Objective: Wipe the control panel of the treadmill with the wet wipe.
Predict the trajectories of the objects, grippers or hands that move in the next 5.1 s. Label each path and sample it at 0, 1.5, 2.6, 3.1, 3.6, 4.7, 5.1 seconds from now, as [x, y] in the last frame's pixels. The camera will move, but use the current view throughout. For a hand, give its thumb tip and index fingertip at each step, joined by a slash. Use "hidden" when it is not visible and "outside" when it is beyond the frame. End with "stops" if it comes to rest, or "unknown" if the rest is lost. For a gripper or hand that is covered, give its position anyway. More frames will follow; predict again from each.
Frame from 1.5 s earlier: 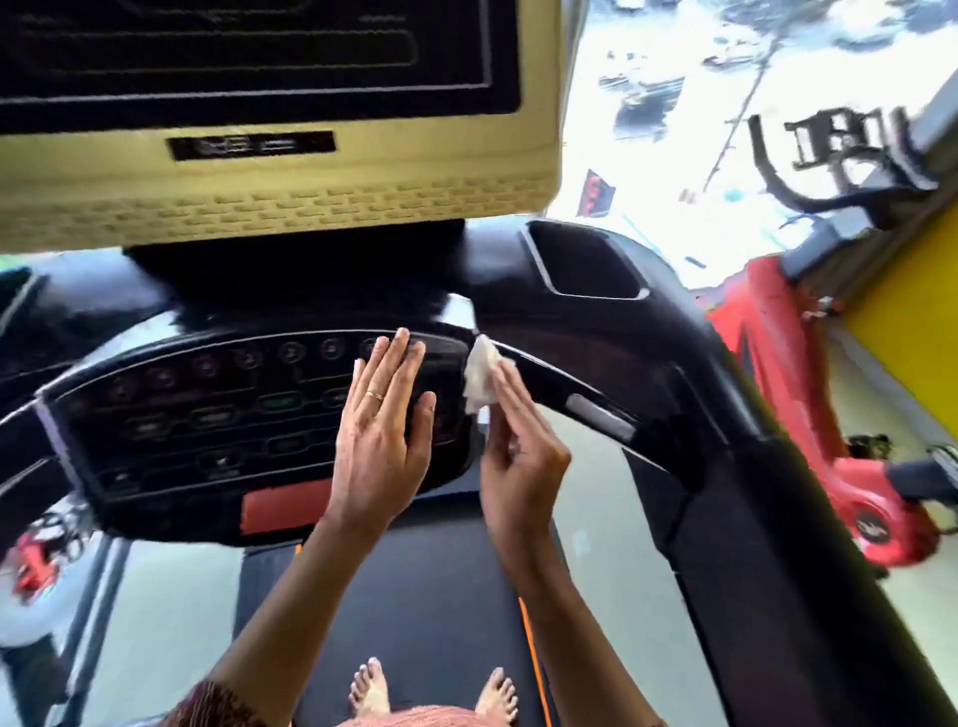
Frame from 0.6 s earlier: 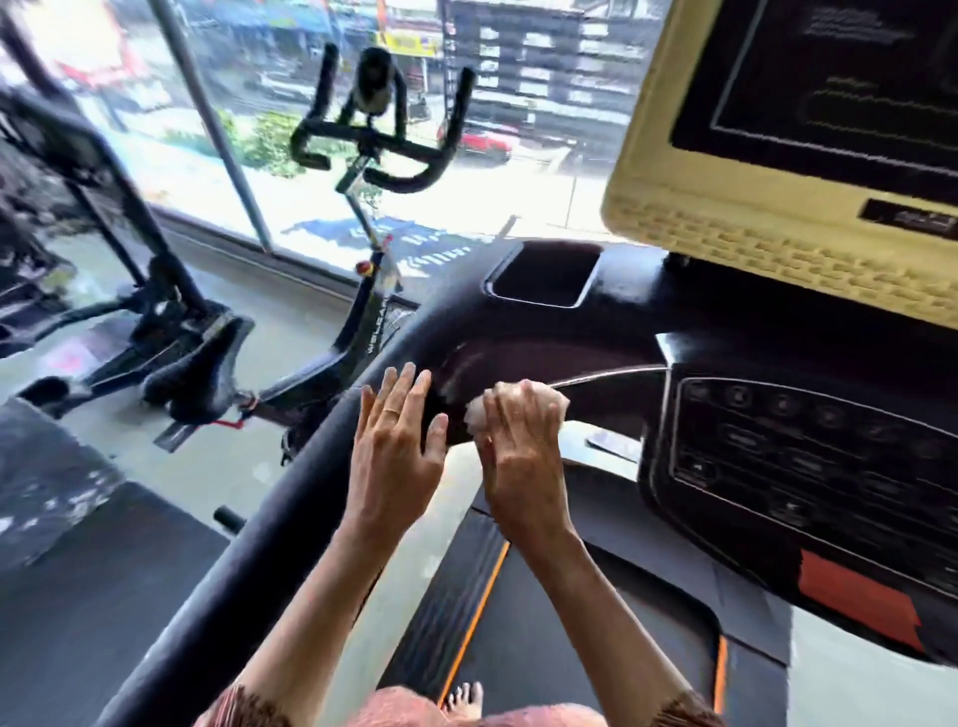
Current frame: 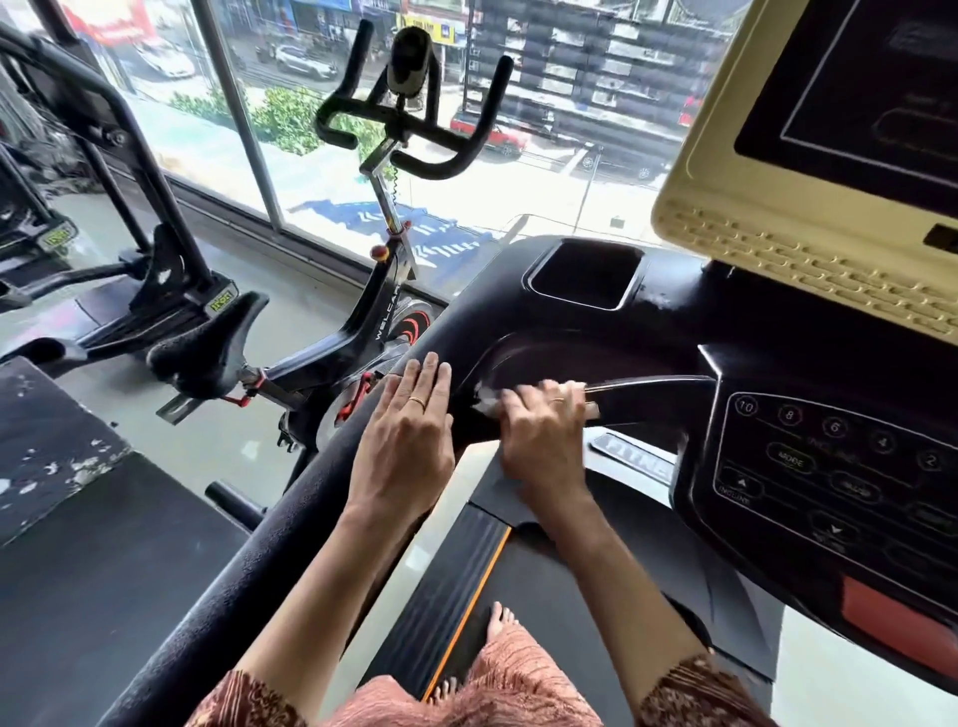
white wet wipe: [524, 400] [569, 392] [672, 375] [612, 394] [613, 384] [668, 380] [648, 382]
left hand: [443, 417]/[434, 368] [513, 430]/[513, 393] [512, 428]/[512, 391] [512, 428]/[512, 389] [511, 428]/[513, 389] [511, 426]/[513, 389] [506, 433]/[512, 391]
right hand: [508, 410]/[505, 395] [587, 400]/[591, 379] [670, 451]/[690, 387] [631, 404]/[626, 372] [595, 404]/[609, 380] [655, 407]/[684, 369] [623, 401]/[651, 362]

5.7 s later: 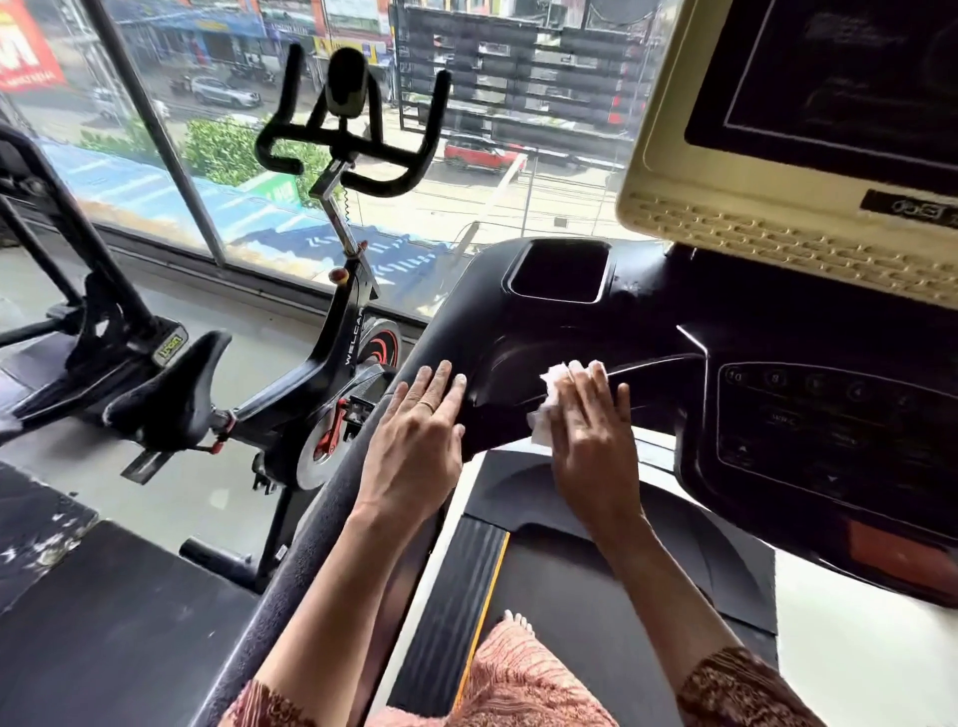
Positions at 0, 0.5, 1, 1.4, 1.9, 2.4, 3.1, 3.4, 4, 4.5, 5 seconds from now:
white wet wipe: [557, 396] [556, 401] [578, 397] [594, 392] [627, 459] [514, 432] [479, 438] [510, 377] [560, 389] [565, 385] [630, 394]
left hand: [453, 430]/[452, 375] [454, 430]/[453, 372] [449, 435]/[451, 377] [447, 437]/[450, 379] [445, 440]/[449, 381] [449, 437]/[450, 384] [452, 420]/[455, 365] [452, 423]/[453, 368] [450, 430]/[452, 376] [452, 429]/[451, 374] [594, 406]/[589, 381]
right hand: [565, 404]/[572, 372] [596, 428]/[575, 383] [606, 424]/[591, 376] [613, 411]/[612, 372] [630, 446]/[624, 430] [511, 439]/[504, 436] [509, 461]/[490, 411] [523, 390]/[518, 372] [587, 437]/[565, 380] [610, 423]/[585, 374] [662, 434]/[652, 387]

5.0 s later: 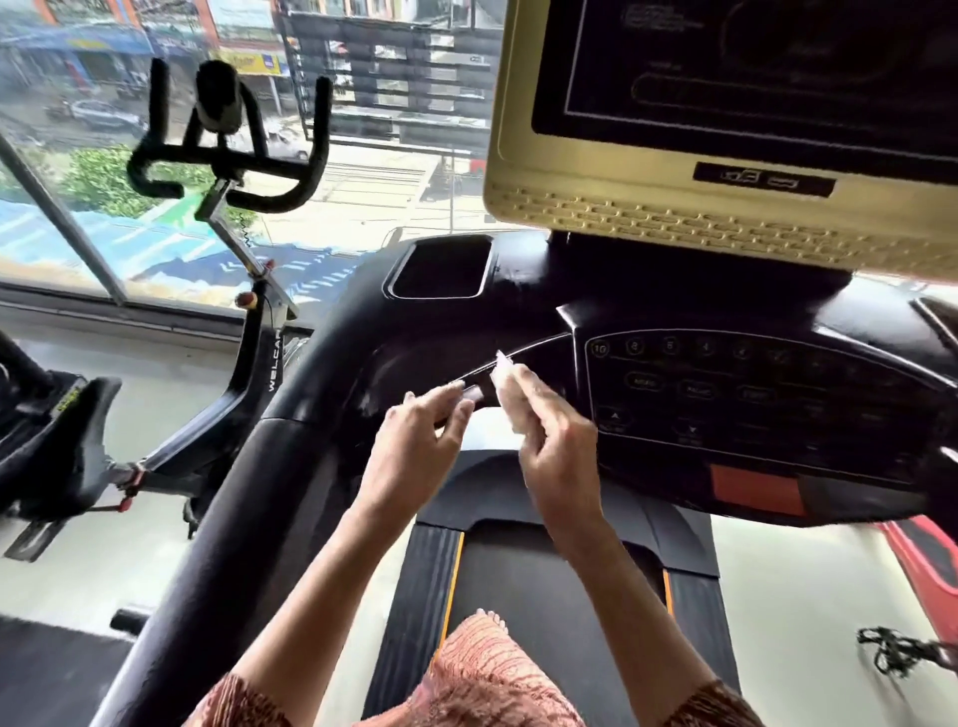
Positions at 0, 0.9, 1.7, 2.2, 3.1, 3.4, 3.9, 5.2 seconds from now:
white wet wipe: [506, 381] [673, 409] [727, 436] [726, 442] [612, 371] [675, 375] [635, 347] [603, 423]
left hand: [468, 398]/[466, 374] [678, 367]/[686, 375] [721, 419]/[717, 388] [705, 430]/[693, 434] [560, 358]/[545, 325] [573, 365]/[564, 328] [572, 364]/[567, 326] [569, 372]/[565, 329]
right hand: [539, 414]/[525, 371] [687, 409]/[693, 376] [792, 400]/[791, 388] [741, 423]/[731, 396] [607, 397]/[587, 350] [679, 425]/[681, 362] [641, 395]/[639, 334] [599, 447]/[602, 409]

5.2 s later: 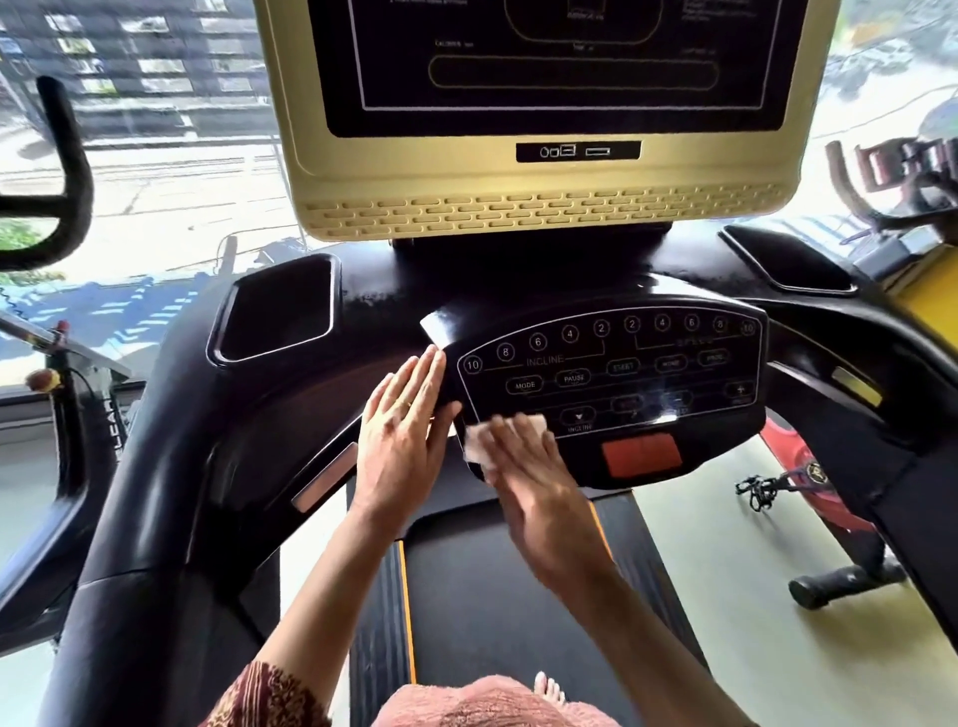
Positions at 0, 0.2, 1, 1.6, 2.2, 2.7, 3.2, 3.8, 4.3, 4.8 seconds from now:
white wet wipe: [495, 438] [573, 443] [700, 426] [654, 401] [715, 353] [645, 333] [617, 336] [584, 323] [690, 326] [730, 314]
left hand: [449, 397]/[433, 351] [462, 413]/[447, 363] [578, 428]/[552, 377] [629, 411]/[590, 358] [604, 406]/[575, 354] [524, 381]/[490, 334] [520, 381]/[493, 333] [559, 366]/[536, 318] [650, 372]/[630, 317] [652, 371]/[630, 316]
right hand: [498, 466]/[491, 423] [572, 466]/[578, 429] [699, 442]/[695, 412] [655, 429]/[648, 383] [719, 379]/[722, 340] [636, 372]/[640, 328] [612, 364]/[623, 320] [591, 345]/[587, 299] [716, 352]/[720, 307] [741, 342]/[753, 301]

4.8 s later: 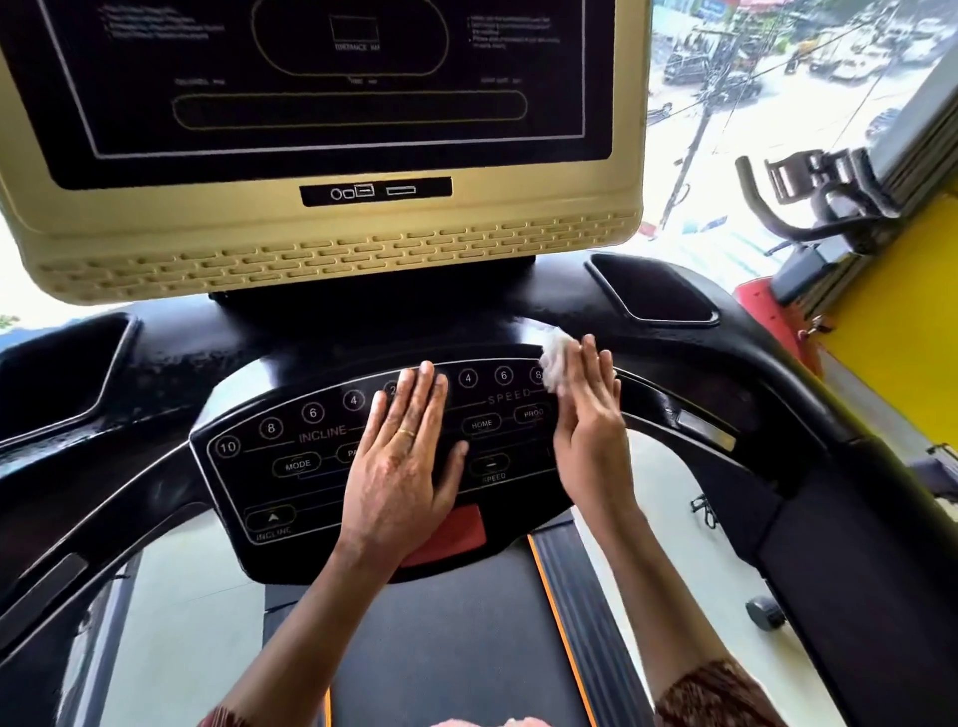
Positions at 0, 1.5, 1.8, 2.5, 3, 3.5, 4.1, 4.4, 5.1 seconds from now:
white wet wipe: [558, 360] [528, 486] [548, 471] [529, 467] [544, 419] [533, 489] [498, 492] [431, 399] [449, 449]
left hand: [458, 434]/[432, 373] [456, 436]/[432, 375] [456, 437]/[432, 376] [455, 435]/[432, 376] [457, 435]/[434, 377] [457, 435]/[434, 377] [395, 453]/[375, 398] [367, 463]/[346, 405] [365, 464]/[348, 406]
right hand: [569, 391]/[582, 344] [503, 518]/[515, 472] [546, 492]/[552, 450] [543, 478]/[545, 433] [551, 441]/[555, 395] [534, 510]/[539, 462] [506, 502]/[504, 457] [431, 434]/[439, 385] [460, 467]/[466, 417]

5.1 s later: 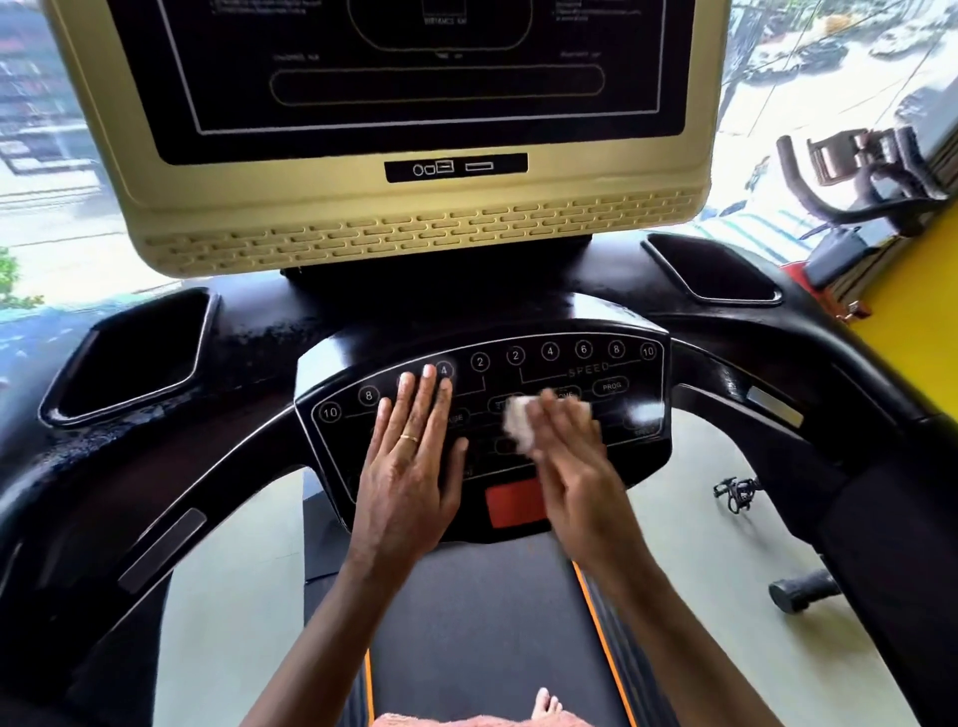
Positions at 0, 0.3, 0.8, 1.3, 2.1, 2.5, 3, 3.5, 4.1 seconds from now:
white wet wipe: [530, 420] [455, 379] [354, 425] [360, 472] [431, 506] [559, 479] [528, 462] [394, 389] [235, 60]
left hand: [455, 432]/[437, 376] [421, 437]/[405, 379] [309, 468]/[281, 409] [296, 481]/[273, 421] [357, 516]/[335, 449] [360, 514]/[336, 448] [359, 516]/[335, 449] [242, 386]/[259, 356] [107, 37]/[150, 28]
right hand: [543, 437]/[545, 389] [461, 407]/[465, 359] [377, 454]/[376, 400] [372, 501]/[368, 445] [426, 531]/[443, 483] [555, 503]/[579, 469] [510, 494]/[539, 458] [400, 386]/[397, 369] [243, 47]/[216, 36]

